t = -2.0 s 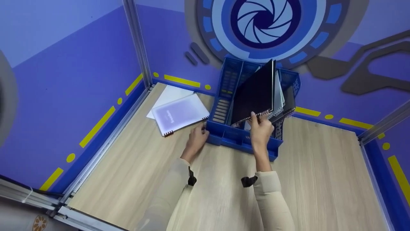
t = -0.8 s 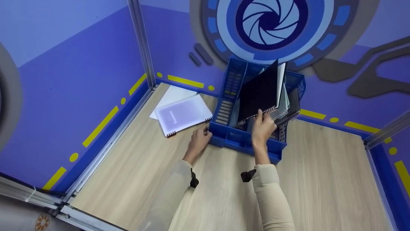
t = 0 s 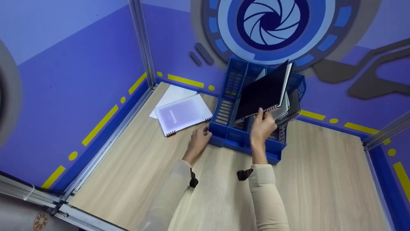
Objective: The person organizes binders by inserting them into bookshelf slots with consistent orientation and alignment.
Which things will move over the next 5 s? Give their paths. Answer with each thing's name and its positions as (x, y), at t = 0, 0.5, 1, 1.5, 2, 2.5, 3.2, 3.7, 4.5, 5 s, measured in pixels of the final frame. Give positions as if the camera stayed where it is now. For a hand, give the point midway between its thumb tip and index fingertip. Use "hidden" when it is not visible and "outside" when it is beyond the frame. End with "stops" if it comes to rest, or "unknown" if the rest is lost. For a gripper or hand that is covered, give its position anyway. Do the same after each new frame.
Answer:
black spiral notebook: (263, 93) (255, 94) (251, 95) stops
left hand: (213, 130) (213, 131) (213, 130) (213, 131) (213, 131) (213, 132) (213, 131) (213, 132) (213, 130) (198, 132)
right hand: (261, 114) (254, 115) (250, 114) (246, 118) (248, 117) (250, 115) (251, 113) (252, 114) (237, 133) (229, 146)

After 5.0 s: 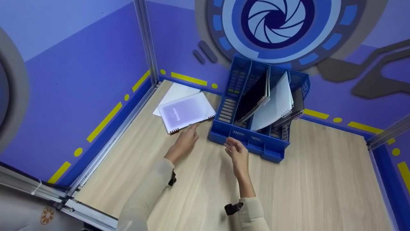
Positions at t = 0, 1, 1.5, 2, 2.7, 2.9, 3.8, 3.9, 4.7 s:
lavender notebook with red rings: (186, 112) (187, 111) (187, 110) (186, 109) (181, 110) (180, 111) (187, 123) (186, 123) (189, 120)
left hand: (201, 129) (180, 129) (179, 129) (177, 130) (177, 130) (176, 134) (184, 149) (185, 150) (188, 149)
right hand: (232, 144) (221, 150) (221, 149) (218, 147) (209, 139) (206, 137) (197, 127) (197, 127) (199, 129)

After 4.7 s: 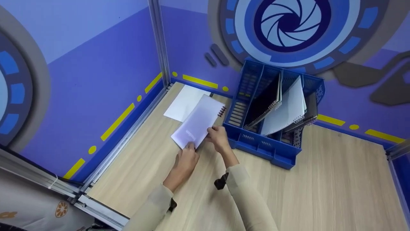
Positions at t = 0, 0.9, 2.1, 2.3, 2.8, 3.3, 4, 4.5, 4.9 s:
lavender notebook with red rings: (199, 123) (213, 110) (259, 107) (265, 108) (264, 110) (260, 112) (259, 111) (262, 105) (263, 101)
left hand: (197, 151) (202, 143) (218, 136) (220, 135) (224, 133) (224, 135) stops
right hand: (209, 132) (221, 124) (267, 131) (272, 132) (270, 133) (265, 130) (259, 125) (261, 125) (263, 123)

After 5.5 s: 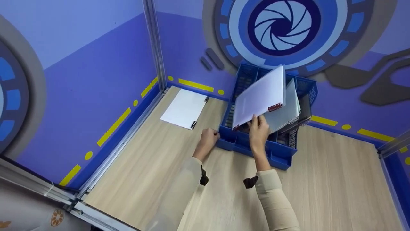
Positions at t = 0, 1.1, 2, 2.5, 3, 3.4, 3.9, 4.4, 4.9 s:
lavender notebook with red rings: (260, 98) (249, 96) (252, 93) (250, 96) (245, 100) stops
right hand: (255, 116) (245, 116) (249, 116) (245, 116) (242, 120) (239, 119) (240, 117) (237, 113) (239, 119)

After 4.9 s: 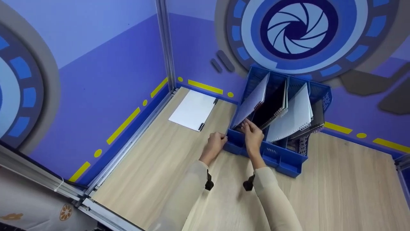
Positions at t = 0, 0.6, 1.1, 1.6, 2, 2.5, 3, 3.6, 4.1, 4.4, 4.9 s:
white notebook with black rings: (193, 110) (193, 110) (193, 110) (193, 110) (193, 110) (193, 109) (193, 111) (196, 114) (195, 116) (195, 118) (195, 119)
left hand: (226, 142) (227, 142) (225, 142) (211, 133) (204, 128) (204, 127) (204, 132) (201, 137) (200, 138) stops
right hand: (248, 123) (243, 156) (243, 172) (253, 184) (255, 188) (262, 191) (265, 190) (264, 189) (263, 188) stops

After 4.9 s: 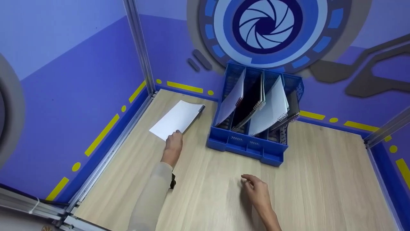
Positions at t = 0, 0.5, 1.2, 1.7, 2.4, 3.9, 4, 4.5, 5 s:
white notebook with black rings: (177, 121) (177, 122) (177, 124) (178, 127) (179, 131) (187, 135) (188, 134) (192, 126) (197, 118)
left hand: (181, 139) (181, 142) (180, 144) (181, 146) (183, 154) (189, 160) (190, 160) (192, 156) (189, 153)
right hand: (247, 180) (242, 177) (231, 169) (218, 163) (205, 151) (195, 144) (195, 144) (199, 139) (204, 134)

